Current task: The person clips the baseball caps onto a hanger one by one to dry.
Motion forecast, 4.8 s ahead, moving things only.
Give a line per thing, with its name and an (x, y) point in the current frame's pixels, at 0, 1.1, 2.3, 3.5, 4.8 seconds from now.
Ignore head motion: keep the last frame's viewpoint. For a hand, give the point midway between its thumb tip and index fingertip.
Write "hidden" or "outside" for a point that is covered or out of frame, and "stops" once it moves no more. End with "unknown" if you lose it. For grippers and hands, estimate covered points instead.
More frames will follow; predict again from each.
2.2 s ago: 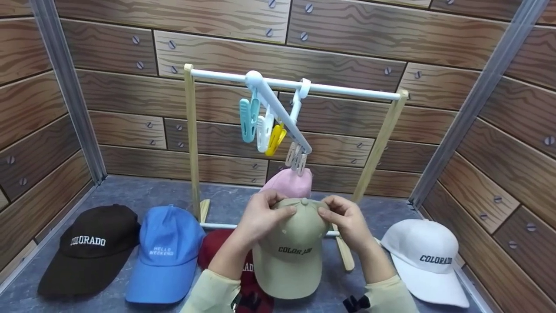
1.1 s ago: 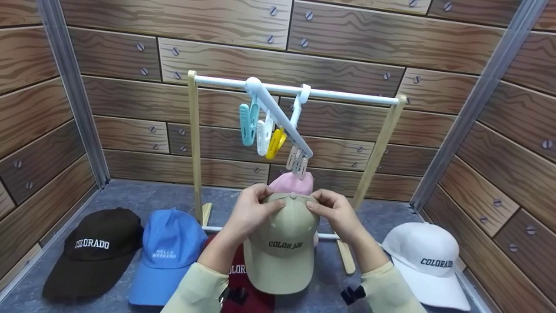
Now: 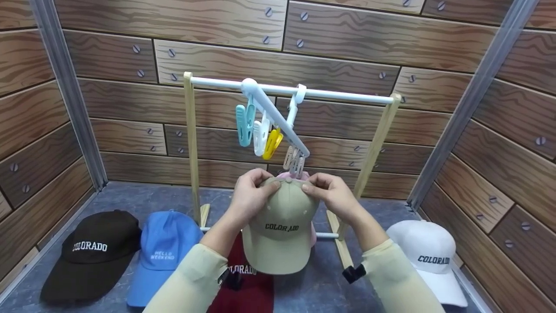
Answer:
pale blue hanger with colored clips: (275, 124) (275, 124) (279, 124) (282, 125) (302, 127)
right hand: (311, 192) (309, 180) (300, 169) (301, 165) (303, 161)

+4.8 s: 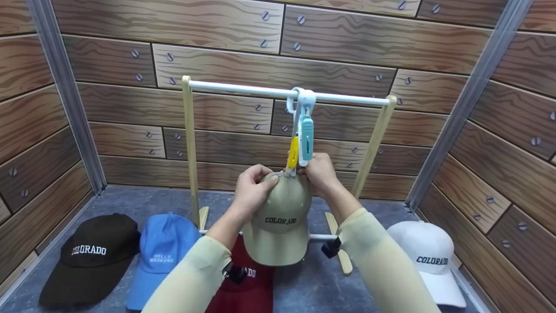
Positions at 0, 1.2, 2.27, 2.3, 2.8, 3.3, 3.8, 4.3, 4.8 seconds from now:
left hand: (285, 181) (286, 179) (280, 180) (280, 180) (276, 190) (273, 201) (275, 211) (281, 217) (302, 234)
right hand: (302, 163) (300, 168) (302, 172) (302, 173) (309, 183) (313, 195) (319, 207) (327, 217) (339, 222)

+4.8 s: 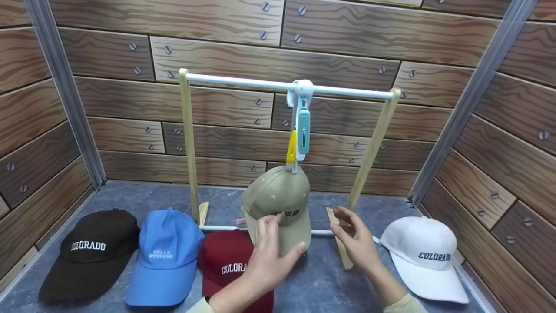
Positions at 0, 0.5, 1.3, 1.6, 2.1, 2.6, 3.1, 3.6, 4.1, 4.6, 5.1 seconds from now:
left hand: (303, 230) (322, 241) (348, 248) (353, 250) (358, 255) (367, 261) (373, 263) (377, 265) (380, 267) stops
right hand: (340, 218) (358, 220) (370, 220) (375, 219) (390, 218) (403, 219) (414, 221) (420, 224) (426, 226) (436, 227) (436, 228)

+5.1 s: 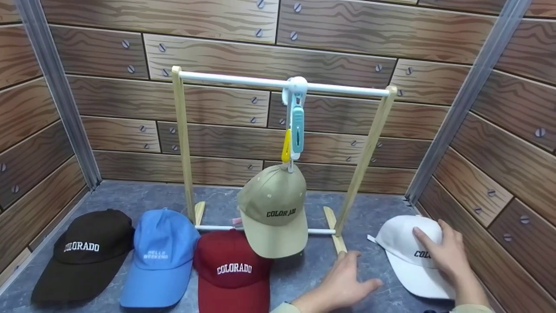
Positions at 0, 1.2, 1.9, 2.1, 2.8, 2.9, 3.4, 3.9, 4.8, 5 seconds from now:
white Colorado baseball cap: (417, 256) (397, 264) (390, 271) (390, 272) (392, 275) (392, 275) (391, 275) (383, 274) (365, 275) (361, 274)
left hand: (376, 268) (371, 258) (372, 255) (373, 254) (373, 250) (373, 250) (375, 250) (373, 250) (362, 250) (358, 248)
right hand: (433, 226) (411, 234) (405, 242) (404, 243) (402, 240) (402, 239) (411, 241) (402, 240) (385, 240) (382, 239)

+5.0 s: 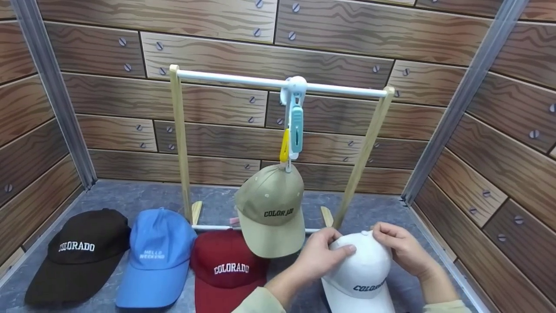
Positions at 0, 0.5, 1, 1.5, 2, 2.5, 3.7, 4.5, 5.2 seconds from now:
white Colorado baseball cap: (358, 274) (347, 273) (334, 270) (324, 266) (314, 263) (304, 259) (282, 255) (276, 240) (274, 225)
left hand: (355, 248) (345, 246) (335, 240) (327, 235) (318, 229) (310, 222) (289, 211) (284, 195) (282, 179)
right hand: (378, 239) (370, 238) (360, 235) (351, 230) (342, 223) (333, 218) (311, 209) (302, 193) (299, 182)

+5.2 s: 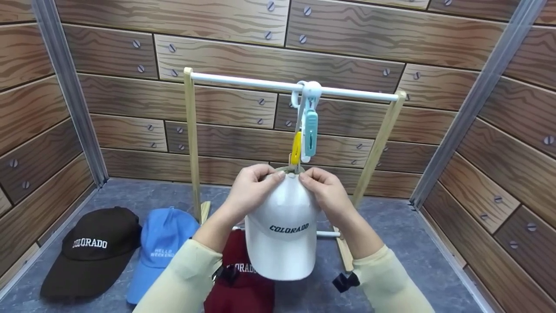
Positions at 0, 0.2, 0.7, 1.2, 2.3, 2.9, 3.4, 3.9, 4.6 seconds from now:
white Colorado baseball cap: (282, 227) (283, 223) (282, 216) stops
pale blue hanger with colored clips: (306, 123) (306, 123) (306, 123) (306, 123) (314, 125) (319, 126) (316, 126) stops
right hand: (308, 184) (308, 181) (307, 175) (305, 162) (302, 147) (302, 149) stops

